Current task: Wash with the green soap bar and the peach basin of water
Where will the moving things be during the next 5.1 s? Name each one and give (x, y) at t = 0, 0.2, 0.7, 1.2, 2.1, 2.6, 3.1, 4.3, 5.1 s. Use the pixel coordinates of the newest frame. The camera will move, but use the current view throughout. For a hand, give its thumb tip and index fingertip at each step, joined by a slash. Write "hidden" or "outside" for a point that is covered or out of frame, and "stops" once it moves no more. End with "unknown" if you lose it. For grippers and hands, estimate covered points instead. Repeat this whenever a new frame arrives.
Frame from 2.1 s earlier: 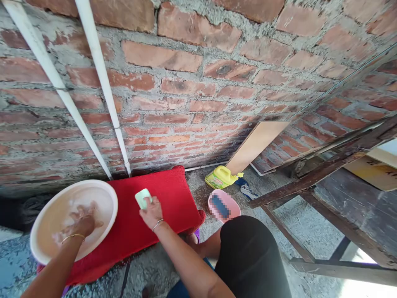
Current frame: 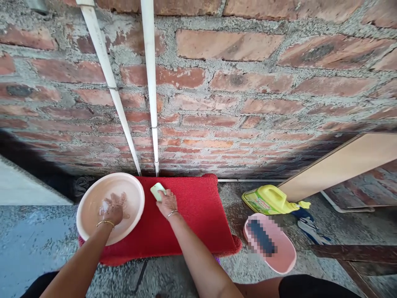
pale green soap bar: (159, 192) (198, 192) (159, 181) (187, 185) (183, 203) (205, 214) (164, 229) (193, 234) (225, 230)
right hand: (159, 202)/(160, 191) (192, 198)/(196, 190) (160, 189)/(160, 181) (183, 192)/(187, 185) (181, 213)/(184, 203) (201, 222)/(205, 214) (161, 244)/(164, 231) (194, 249)/(196, 243) (225, 239)/(228, 233)

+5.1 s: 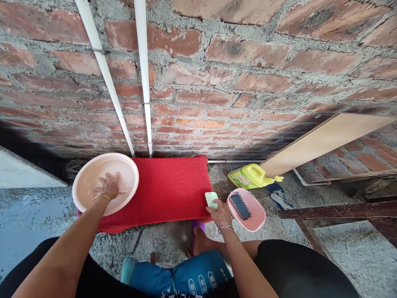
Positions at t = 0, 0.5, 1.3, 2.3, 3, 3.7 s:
pale green soap bar: (212, 200) (224, 207) (152, 195) (177, 181) (148, 176) (161, 171)
right hand: (211, 206)/(214, 202) (217, 211)/(221, 208) (148, 204)/(152, 197) (173, 188)/(177, 182) (147, 185)/(149, 178) (159, 179)/(161, 173)

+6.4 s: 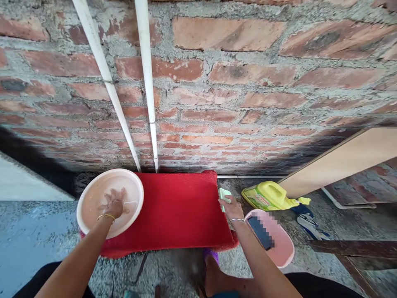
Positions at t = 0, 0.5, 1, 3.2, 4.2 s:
pale green soap bar: hidden (166, 206) hidden (185, 234) (181, 199)

